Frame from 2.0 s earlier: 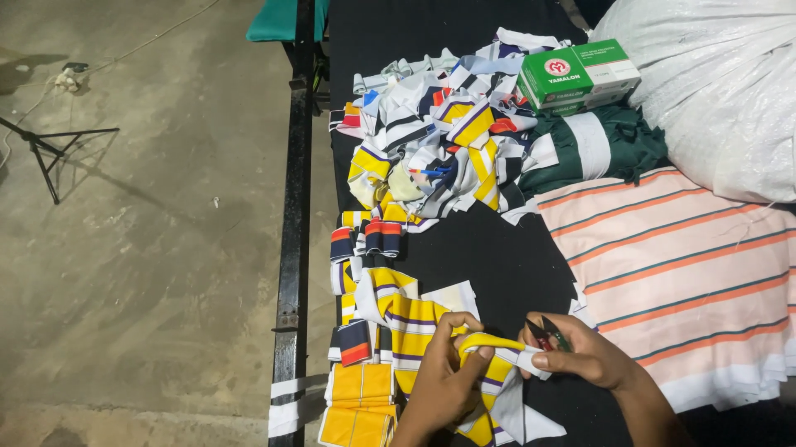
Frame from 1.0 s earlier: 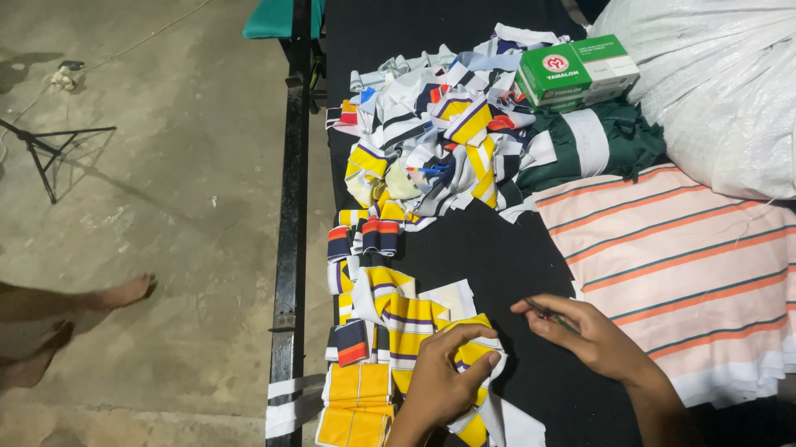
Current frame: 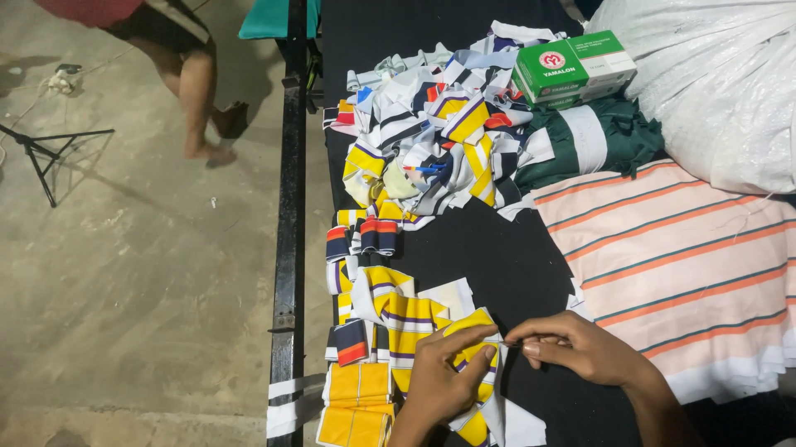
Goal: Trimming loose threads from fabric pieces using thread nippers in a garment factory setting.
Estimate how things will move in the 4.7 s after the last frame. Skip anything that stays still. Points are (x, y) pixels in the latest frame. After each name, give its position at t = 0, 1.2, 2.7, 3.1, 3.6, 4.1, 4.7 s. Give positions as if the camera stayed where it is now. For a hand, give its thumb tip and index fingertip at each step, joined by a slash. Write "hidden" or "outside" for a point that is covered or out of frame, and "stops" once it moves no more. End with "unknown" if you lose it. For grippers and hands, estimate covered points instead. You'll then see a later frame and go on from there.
right hand: (523, 347)/(503, 348) (511, 344)/(496, 336) (507, 346)/(491, 339) (509, 345)/(493, 338) (506, 345)/(491, 340) (511, 346)/(496, 334) (502, 345)/(492, 345)

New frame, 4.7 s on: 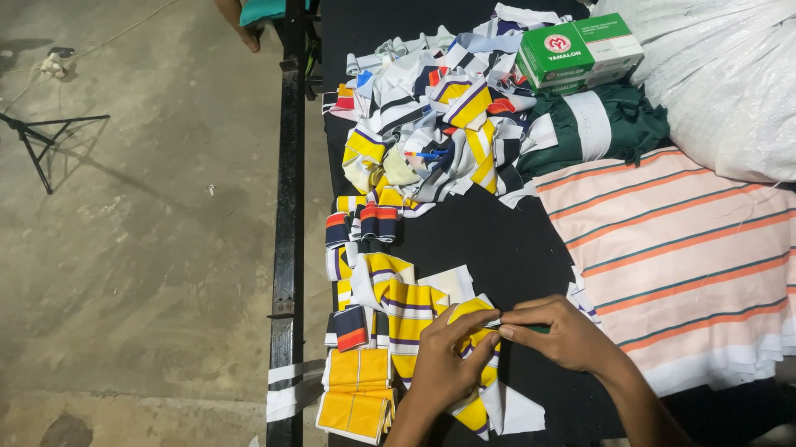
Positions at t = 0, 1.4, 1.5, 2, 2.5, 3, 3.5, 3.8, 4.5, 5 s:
green-handled thread nippers: (524, 327) (557, 312) (568, 314) (554, 317) (552, 307) (537, 309) (545, 297) (545, 297) (542, 301) (524, 316)
yellow fabric piece with white and purple stripes: (476, 356) (490, 359) (498, 361) (486, 358) (486, 354) (484, 352) (489, 353) (492, 353) (488, 351) (480, 345)
left hand: (498, 335)/(499, 312) (498, 336)/(481, 305) (488, 329)/(472, 319) (480, 320)/(468, 320) (471, 319)/(469, 276) (478, 311)/(472, 282) (480, 329)/(500, 335) (492, 334)/(509, 336) (493, 330)/(505, 328) (490, 323)/(491, 307)
right hand: (501, 331)/(491, 331) (531, 335)/(538, 332) (549, 339)/(552, 332) (532, 341)/(546, 334) (518, 321)/(534, 320) (504, 327)/(508, 312) (514, 305)/(501, 298) (514, 302)/(502, 295) (512, 302)/(503, 295) (523, 317)/(499, 320)

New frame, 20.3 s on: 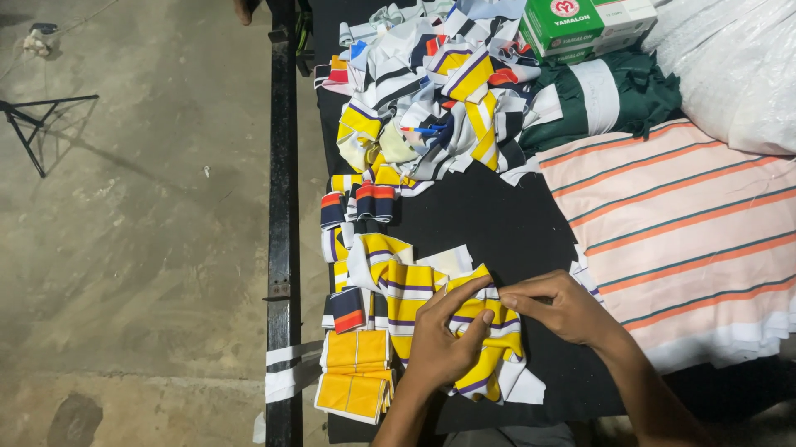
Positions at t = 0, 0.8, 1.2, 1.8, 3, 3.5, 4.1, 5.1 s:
green-handled thread nippers: (527, 298) (528, 301) (529, 300) (527, 302) (525, 304) (533, 301) (530, 299) (554, 297)
left hand: (492, 309)/(490, 280) (495, 312)/(491, 280) (495, 313)/(492, 279) (498, 316)/(494, 280) (499, 319)/(497, 281) (497, 318)/(495, 278) (483, 320)/(485, 275) (470, 316)/(471, 298)
right hand: (507, 303)/(493, 296) (506, 305)/(492, 300) (507, 306)/(494, 300) (504, 310)/(491, 311) (502, 312)/(497, 322) (511, 307)/(496, 302) (507, 307)/(487, 281) (525, 304)/(531, 318)

